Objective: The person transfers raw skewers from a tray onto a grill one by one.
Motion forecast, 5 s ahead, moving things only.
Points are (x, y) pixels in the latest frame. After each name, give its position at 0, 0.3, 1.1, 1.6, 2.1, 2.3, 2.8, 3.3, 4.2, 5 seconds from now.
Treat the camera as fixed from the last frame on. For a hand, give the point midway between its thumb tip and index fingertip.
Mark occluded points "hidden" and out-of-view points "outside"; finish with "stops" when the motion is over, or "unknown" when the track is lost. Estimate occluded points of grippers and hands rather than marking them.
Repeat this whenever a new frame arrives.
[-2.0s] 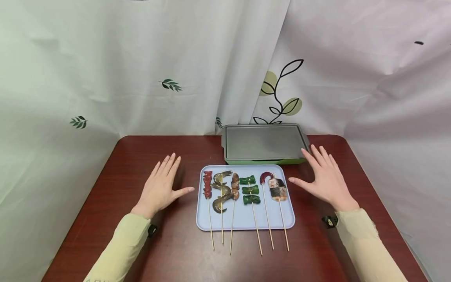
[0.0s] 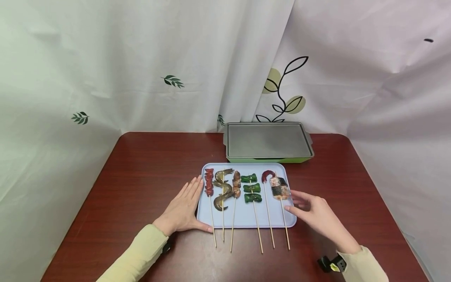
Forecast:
fish piece skewer: (281, 195) (281, 195) (281, 195) (282, 195) (283, 193) (284, 191) (294, 168) (299, 145) stops
right hand: (286, 201) (284, 213) (282, 219) (288, 217) (288, 215) (290, 212) (301, 190) (304, 161) (305, 158) (295, 176)

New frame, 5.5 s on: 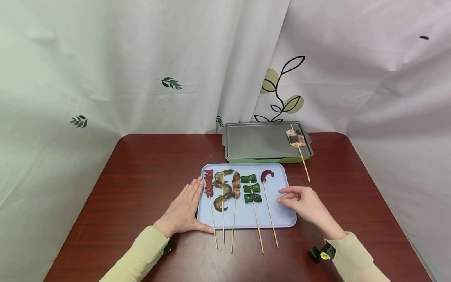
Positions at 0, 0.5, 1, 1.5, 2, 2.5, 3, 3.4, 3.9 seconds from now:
red octopus tentacle skewer: (265, 191) (265, 191) (265, 192) (266, 192) (268, 189) (270, 180) (268, 174) (274, 153) (283, 135)
right hand: (277, 199) (267, 214) (267, 216) (270, 215) (273, 213) (277, 207) (276, 203) (281, 181) (288, 152)

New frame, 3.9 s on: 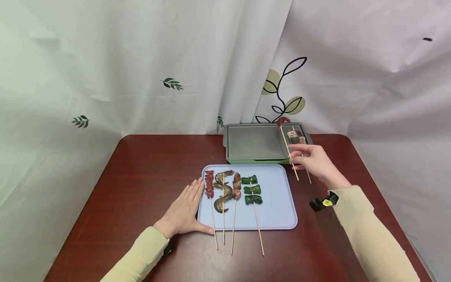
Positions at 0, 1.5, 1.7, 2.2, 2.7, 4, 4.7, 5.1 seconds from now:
right hand: (289, 153) (293, 155) (293, 159) (284, 171) (276, 185) (261, 211) (254, 222) (254, 223)

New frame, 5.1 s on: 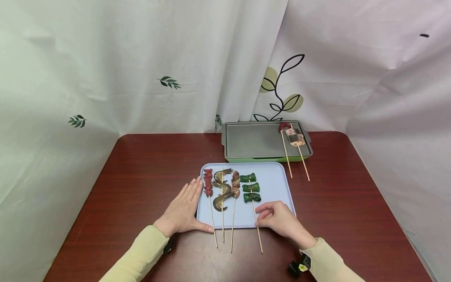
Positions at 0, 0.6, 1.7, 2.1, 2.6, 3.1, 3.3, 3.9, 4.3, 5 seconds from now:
green pepper skewer: (252, 197) (254, 193) (256, 190) (257, 188) (259, 183) (265, 169) (268, 161) (277, 138) (274, 143) (275, 143)
right hand: (253, 221) (258, 216) (261, 213) (262, 211) (265, 207) (271, 194) (274, 186) (281, 158) stops

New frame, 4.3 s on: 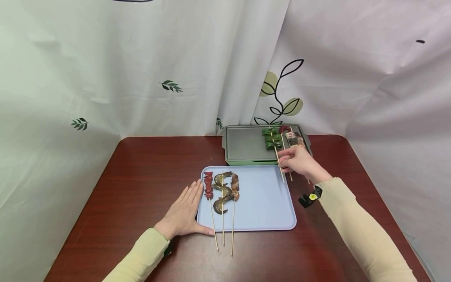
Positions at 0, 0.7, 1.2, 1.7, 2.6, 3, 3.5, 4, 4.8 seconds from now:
right hand: (278, 159) (278, 160) (278, 157) (266, 173) (240, 211) (234, 217) (231, 219) (236, 221) (244, 222)

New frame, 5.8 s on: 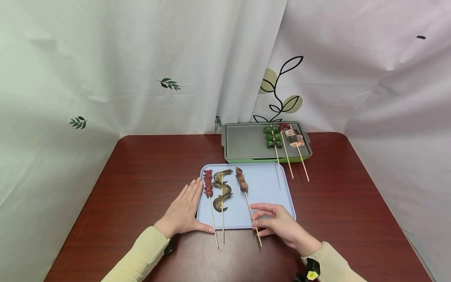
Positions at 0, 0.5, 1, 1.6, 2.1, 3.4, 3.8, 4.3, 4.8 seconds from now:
brown meat skewer: (245, 189) (245, 186) (248, 181) (253, 171) (258, 152) (262, 141) stops
right hand: (249, 217) (250, 216) (253, 212) (259, 200) (261, 180) (264, 160) (264, 159) (266, 156) (262, 161)

